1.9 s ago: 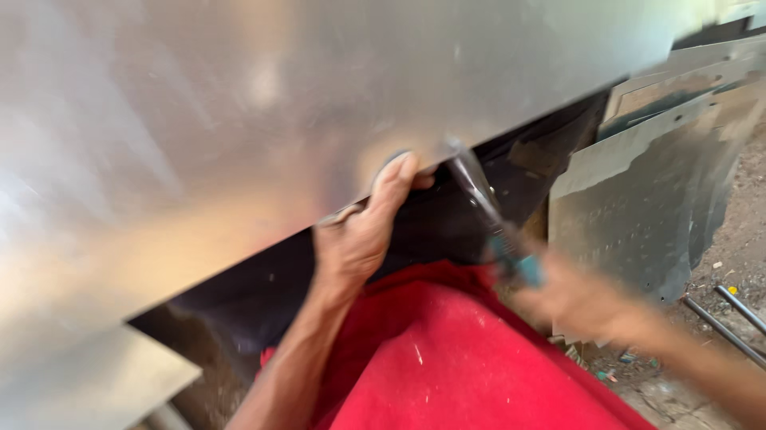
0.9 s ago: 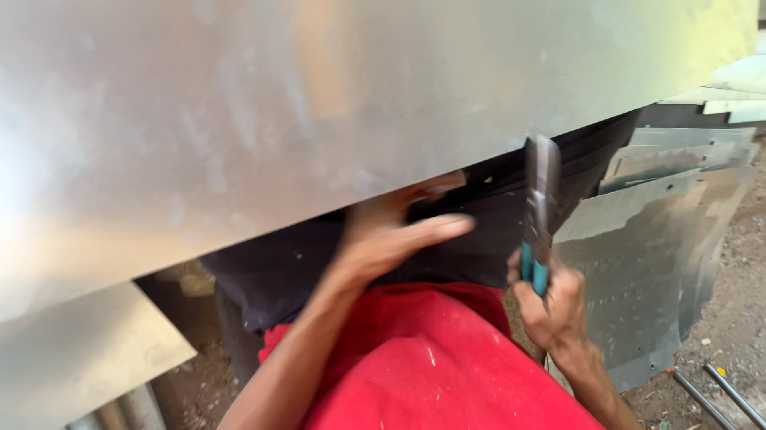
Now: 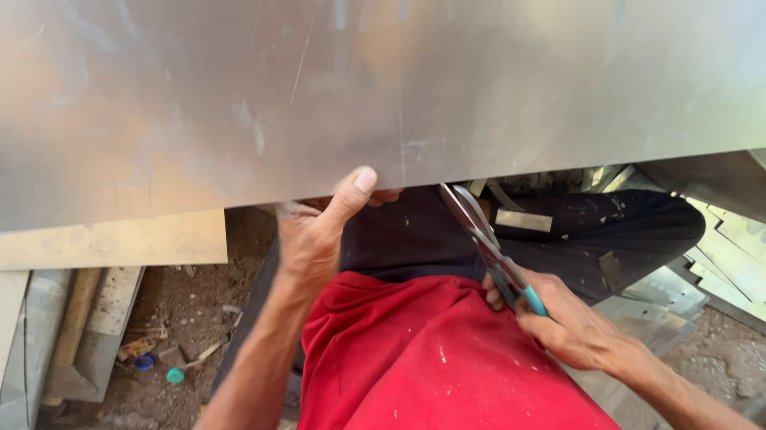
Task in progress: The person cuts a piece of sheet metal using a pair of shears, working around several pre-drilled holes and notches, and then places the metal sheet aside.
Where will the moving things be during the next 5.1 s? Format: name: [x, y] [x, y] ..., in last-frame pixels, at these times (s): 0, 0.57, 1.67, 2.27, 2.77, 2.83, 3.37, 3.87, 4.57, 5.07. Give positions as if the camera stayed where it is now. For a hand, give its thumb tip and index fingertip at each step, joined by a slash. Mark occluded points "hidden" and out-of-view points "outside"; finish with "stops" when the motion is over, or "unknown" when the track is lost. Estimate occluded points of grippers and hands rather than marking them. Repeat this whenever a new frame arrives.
large metal sheet: [359, 90] [361, 99] [541, 134] [521, 140] [435, 81] [422, 67] [560, 83] [530, 73] [552, 54] [583, 94]
teal-handled metal shears: [494, 253] [490, 232] [696, 260] [715, 375] [715, 375] [715, 375] [715, 375] [715, 375] [563, 322] [514, 305]
small rectangular metal strip: [524, 221] [524, 221] [524, 221] [537, 232] hidden hidden hidden hidden hidden hidden
left hand: [370, 178]/[380, 171] [380, 177]/[387, 172] [592, 196]/[586, 197] [615, 311]/[637, 284] [317, 222]/[297, 208] [325, 214]/[301, 207] [571, 236]/[553, 254] [566, 233]/[545, 250] [584, 236]/[563, 244] [569, 229]/[559, 217]
right hand: [523, 318]/[490, 289] [518, 284]/[518, 277] [639, 316]/[645, 309] [596, 264]/[609, 233] [682, 288]/[692, 274] [669, 293]/[689, 280] [702, 239]/[724, 232] [676, 265]/[676, 250] [614, 302]/[604, 289] [527, 374]/[542, 339]

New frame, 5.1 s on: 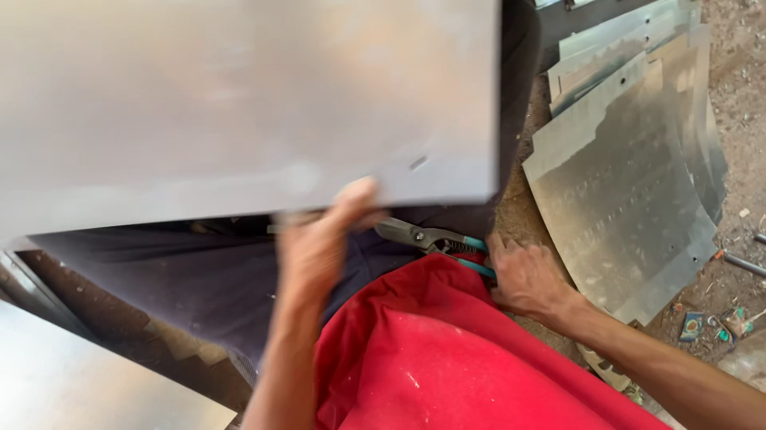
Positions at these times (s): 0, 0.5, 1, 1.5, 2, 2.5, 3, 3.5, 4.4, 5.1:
large metal sheet: [251, 102] [292, 68] [318, 75] [280, 98] [225, 126] [227, 131] [217, 125] [236, 93] [144, 157] [183, 145]
teal-handled metal shears: [445, 242] [504, 226] [504, 206] [506, 250] [394, 243] [398, 233] [389, 218] [425, 203] [359, 211] [349, 172]
left hand: [359, 191]/[354, 184] [469, 141]/[467, 136] [477, 138]/[473, 132] [337, 179]/[332, 170] [285, 249]/[291, 253] [288, 250]/[295, 253] [337, 239]/[338, 242] [330, 237]/[307, 233] [197, 289]/[179, 253] [186, 248]/[206, 244]
right hand: [510, 282]/[499, 243] [517, 302]/[491, 279] [509, 269]/[496, 263] [533, 275]/[525, 279] [458, 278]/[417, 256] [445, 267]/[441, 258] [449, 247]/[442, 238] [476, 234]/[471, 225] [439, 227]/[402, 212] [428, 162]/[425, 159]

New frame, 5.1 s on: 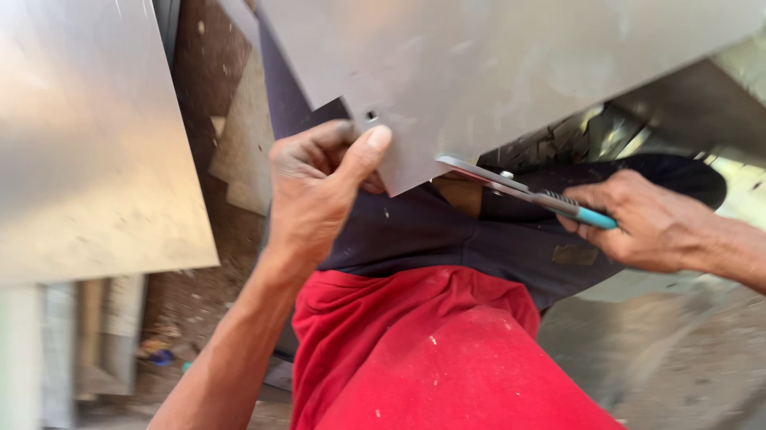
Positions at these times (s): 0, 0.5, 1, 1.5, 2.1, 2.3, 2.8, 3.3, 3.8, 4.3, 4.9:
large metal sheet: [467, 66] [596, 104] [654, 124] [607, 112] [477, 65] [450, 64] [444, 85] [430, 81] [440, 80] [447, 82] [452, 84]
teal-handled metal shears: [529, 195] [679, 313] [751, 305] [715, 295] [552, 263] [570, 241] [569, 224] [573, 210] [523, 248] [558, 218] [557, 219]
left hand: [385, 145]/[390, 154] [653, 247]/[645, 242] [695, 253]/[684, 252] [662, 261]/[649, 254] [492, 206]/[471, 190] [481, 197]/[464, 191] [474, 188]/[476, 172] [469, 187]/[473, 172] [477, 187]/[475, 177] [468, 186]/[470, 179] [477, 188]/[477, 183]
right hand: [580, 237]/[570, 230] [559, 372]/[542, 326] [586, 351]/[576, 317] [570, 330]/[560, 317] [556, 306]/[544, 294] [574, 289]/[560, 271] [609, 286]/[565, 253] [627, 261]/[602, 242] [520, 312]/[510, 289] [581, 274]/[569, 258] [591, 282]/[569, 261]

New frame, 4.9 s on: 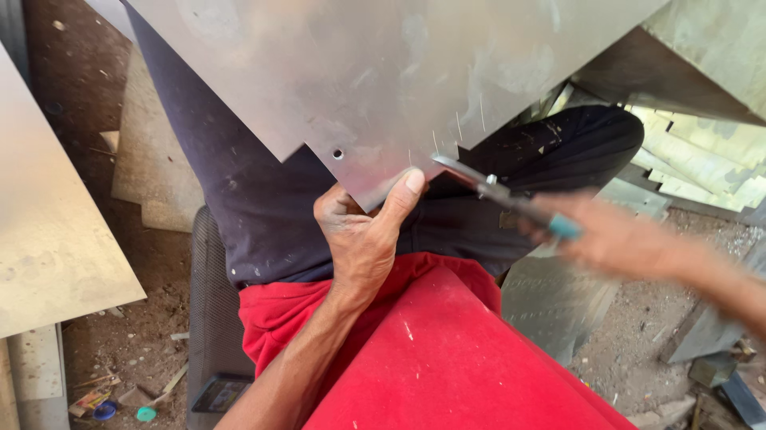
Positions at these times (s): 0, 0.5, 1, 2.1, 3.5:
large metal sheet: [371, 66] [363, 71] [394, 75] outside outside
teal-handled metal shears: [505, 197] [461, 235] [447, 252] [627, 326] [627, 326]
left hand: [415, 179]/[415, 173] [423, 182]/[420, 178] [377, 209]/[370, 187] [338, 30]/outside [690, 161]/[674, 165]
right hand: [545, 254]/[523, 234] [468, 271]/[462, 263] [455, 298]/[442, 266] [580, 167]/[568, 166] [659, 201]/[643, 195]

